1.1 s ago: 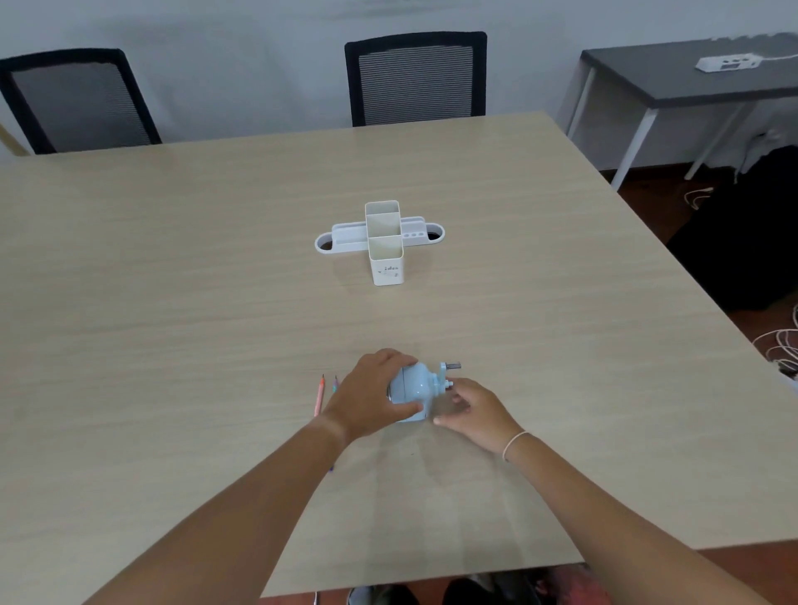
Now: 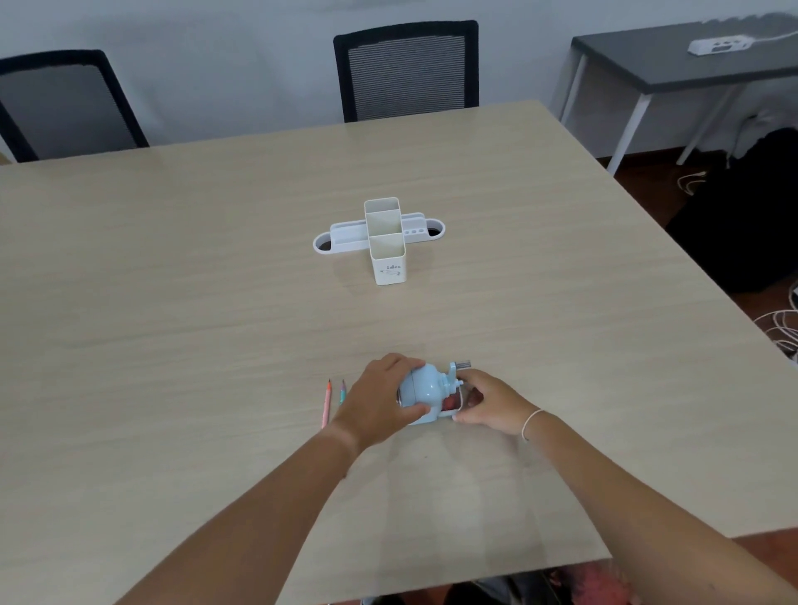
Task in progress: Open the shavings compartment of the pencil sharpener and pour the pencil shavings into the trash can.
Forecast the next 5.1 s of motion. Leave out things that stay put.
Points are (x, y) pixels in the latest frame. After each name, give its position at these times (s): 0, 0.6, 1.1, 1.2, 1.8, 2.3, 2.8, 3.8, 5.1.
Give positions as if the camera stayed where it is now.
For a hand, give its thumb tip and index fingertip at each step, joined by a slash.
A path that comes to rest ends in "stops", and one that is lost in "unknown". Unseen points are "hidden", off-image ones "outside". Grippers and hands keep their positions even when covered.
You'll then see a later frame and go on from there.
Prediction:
translucent shavings drawer: (450, 404) (524, 409) (714, 500) (769, 547) outside outside outside outside outside
left hand: (426, 404)/(423, 362) (448, 398)/(441, 350) (663, 474)/(644, 418) (700, 508)/(680, 450) (755, 570)/(743, 518) (724, 544)/(742, 512) (722, 540)/(749, 510) (720, 539)/(750, 510) (726, 447)/(701, 382)
right hand: (456, 416)/(445, 384) (537, 436)/(539, 400) (719, 542)/(739, 500) (777, 594)/outside outside outside outside (673, 586)/outside outside

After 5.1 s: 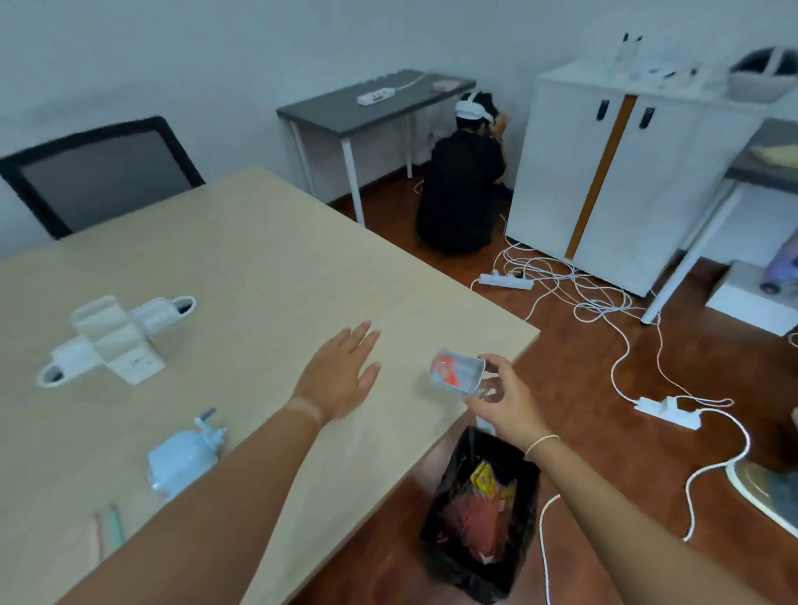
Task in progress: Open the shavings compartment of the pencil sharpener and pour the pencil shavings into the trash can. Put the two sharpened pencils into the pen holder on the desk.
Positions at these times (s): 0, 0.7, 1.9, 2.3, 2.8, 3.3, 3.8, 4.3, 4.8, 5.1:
translucent shavings drawer: (456, 373) (274, 404) (224, 458) (221, 464) hidden hidden hidden hidden hidden hidden
pink pencil: (95, 544) (95, 544) (95, 544) (95, 544) (95, 544) (95, 544) (84, 564) (16, 591) outside outside
teal pencil: (118, 534) (118, 534) (118, 534) (118, 534) (118, 534) (118, 534) (118, 534) (112, 562) (50, 512) (27, 374)
left hand: (378, 364)/(375, 328) (174, 429)/(162, 386) (174, 469)/(166, 429) (174, 471)/(164, 430) (161, 473)/(136, 424) (63, 546)/(58, 542) (65, 583)/(78, 578) outside outside outside
right hand: (465, 399)/(475, 362) (291, 425)/(290, 385) (226, 470)/(211, 449) (215, 478)/(219, 454) (234, 440)/(224, 429) (148, 391)/(143, 395) (79, 479)/(87, 491) (105, 523)/(113, 522) (55, 493)/(65, 497) (49, 361)/(47, 366)

